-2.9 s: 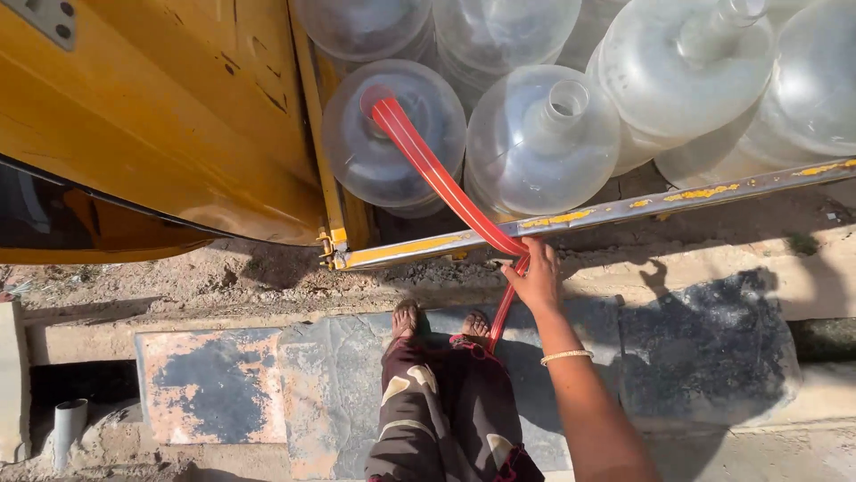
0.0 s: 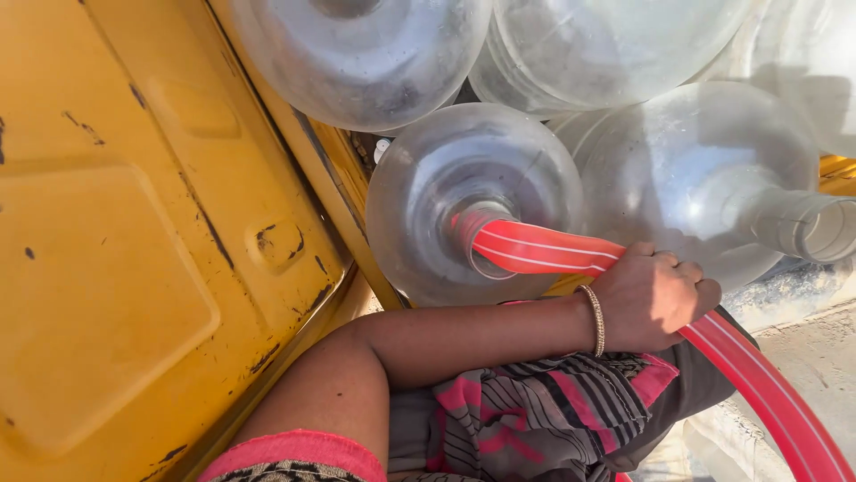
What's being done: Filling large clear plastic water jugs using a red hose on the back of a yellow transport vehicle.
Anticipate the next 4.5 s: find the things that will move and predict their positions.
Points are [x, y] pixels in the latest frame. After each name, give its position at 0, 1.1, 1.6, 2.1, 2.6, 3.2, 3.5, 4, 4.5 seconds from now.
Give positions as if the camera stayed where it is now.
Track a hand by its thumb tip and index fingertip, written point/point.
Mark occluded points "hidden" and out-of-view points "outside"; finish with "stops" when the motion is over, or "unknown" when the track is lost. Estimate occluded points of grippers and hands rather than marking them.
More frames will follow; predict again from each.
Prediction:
red hose with white stripes: [722, 345] [713, 276] [734, 251] [769, 240] [776, 171] [682, 320] [698, 300] [671, 276] [666, 278]
left hand: [684, 316]/[699, 300] [634, 218]/[656, 201] [613, 177]/[627, 164] [633, 178]/[638, 144] [572, 199]/[599, 107] [580, 268]/[644, 223] [580, 245]/[629, 207] [553, 240]/[592, 202] [554, 241]/[589, 204]

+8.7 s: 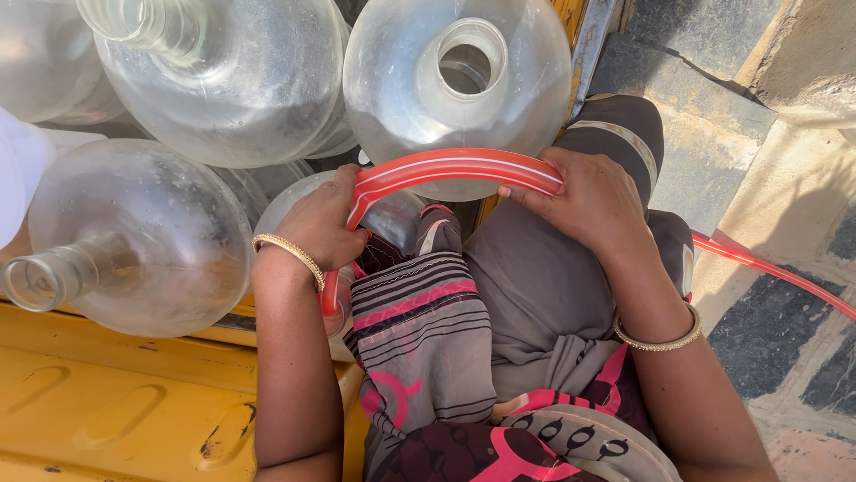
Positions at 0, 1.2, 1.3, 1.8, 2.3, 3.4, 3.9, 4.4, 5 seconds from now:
red hose with white stripes: [457, 163] [459, 165] [461, 164] [462, 164] [455, 166] [461, 153] [468, 155] [481, 150] [462, 152]
left hand: [359, 238]/[354, 179] [359, 239]/[358, 180] [361, 238]/[358, 180] [360, 240]/[355, 179] [362, 240]/[354, 185] [398, 222]/[345, 172] [419, 229]/[350, 171] [408, 223]/[351, 165] [371, 210]/[345, 157]
right hand: [499, 193]/[531, 181] [506, 193]/[547, 187] [506, 193]/[547, 186] [505, 196]/[542, 186] [502, 199]/[543, 189] [525, 190]/[567, 184] [531, 183]/[572, 180] [550, 184]/[586, 176] [536, 173]/[574, 168]

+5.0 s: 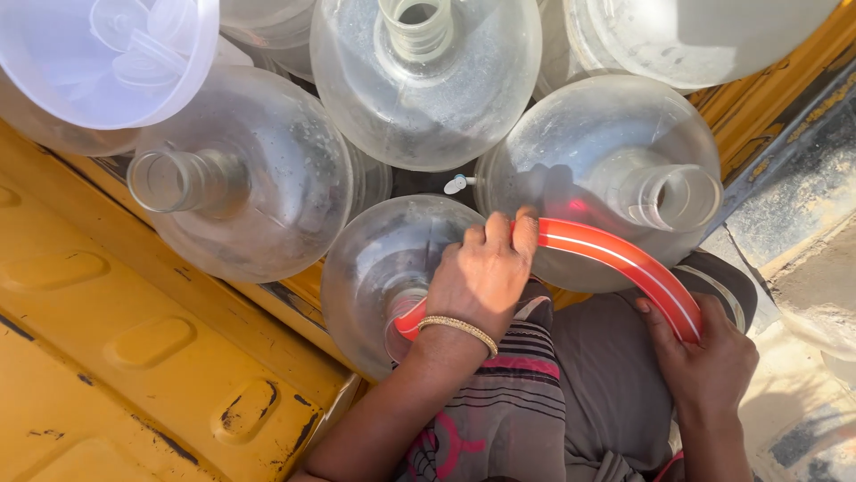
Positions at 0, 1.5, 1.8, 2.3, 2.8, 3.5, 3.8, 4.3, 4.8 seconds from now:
red hose with white stripes: [613, 252] [579, 243] [572, 244] [570, 245] [571, 246] [567, 247] [568, 247] [571, 240] [573, 234]
left hand: [515, 264]/[526, 211] [465, 250]/[469, 217] [466, 259]/[468, 222] [473, 256]/[470, 222] [476, 259]/[470, 222] [479, 280]/[468, 226] [486, 265]/[468, 215] [486, 258]/[465, 210] [495, 267]/[468, 206]
right hand: [653, 297]/[688, 309] [611, 287]/[653, 287] [607, 289]/[650, 295] [606, 289]/[649, 295] [603, 290]/[647, 295] [606, 296]/[646, 308] [613, 299]/[650, 305] [622, 301]/[659, 310] [639, 298]/[673, 300]

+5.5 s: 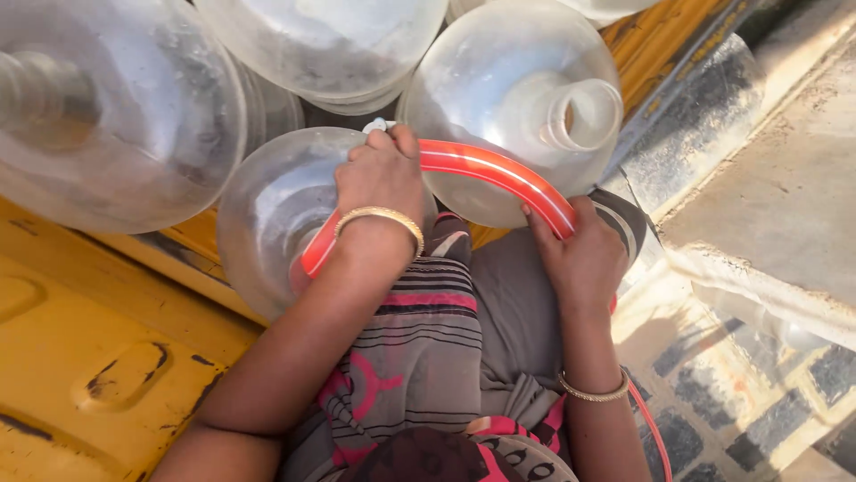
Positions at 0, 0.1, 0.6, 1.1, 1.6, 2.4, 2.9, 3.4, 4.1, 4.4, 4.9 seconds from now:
left hand: [403, 170]/[391, 131] [401, 174]/[393, 132] [398, 181]/[395, 143] [401, 180]/[396, 140] [401, 181]/[395, 144] [400, 181]/[392, 142] [401, 175]/[393, 138] [401, 176]/[392, 136] [404, 180]/[392, 136] [404, 178]/[391, 134] [406, 193]/[389, 136]

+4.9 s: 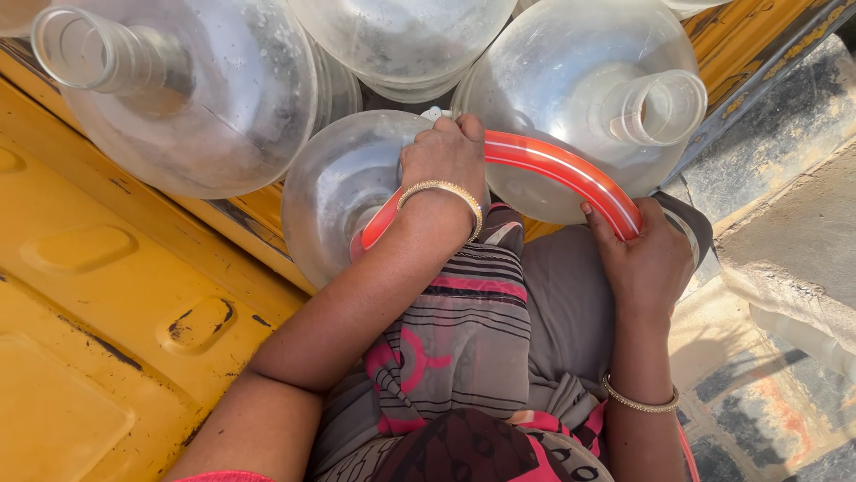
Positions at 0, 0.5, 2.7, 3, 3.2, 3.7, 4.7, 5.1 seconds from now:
red hose with white stripes: [556, 162] [555, 163] [561, 304] [592, 255] [606, 181] [582, 166] [584, 157] [609, 166]
left hand: [463, 181]/[452, 123] [460, 183]/[449, 122] [454, 230]/[431, 227] [425, 214]/[417, 216] [421, 198]/[411, 204] [439, 188]/[420, 207] [480, 196]/[462, 164] [544, 190]/[539, 121]

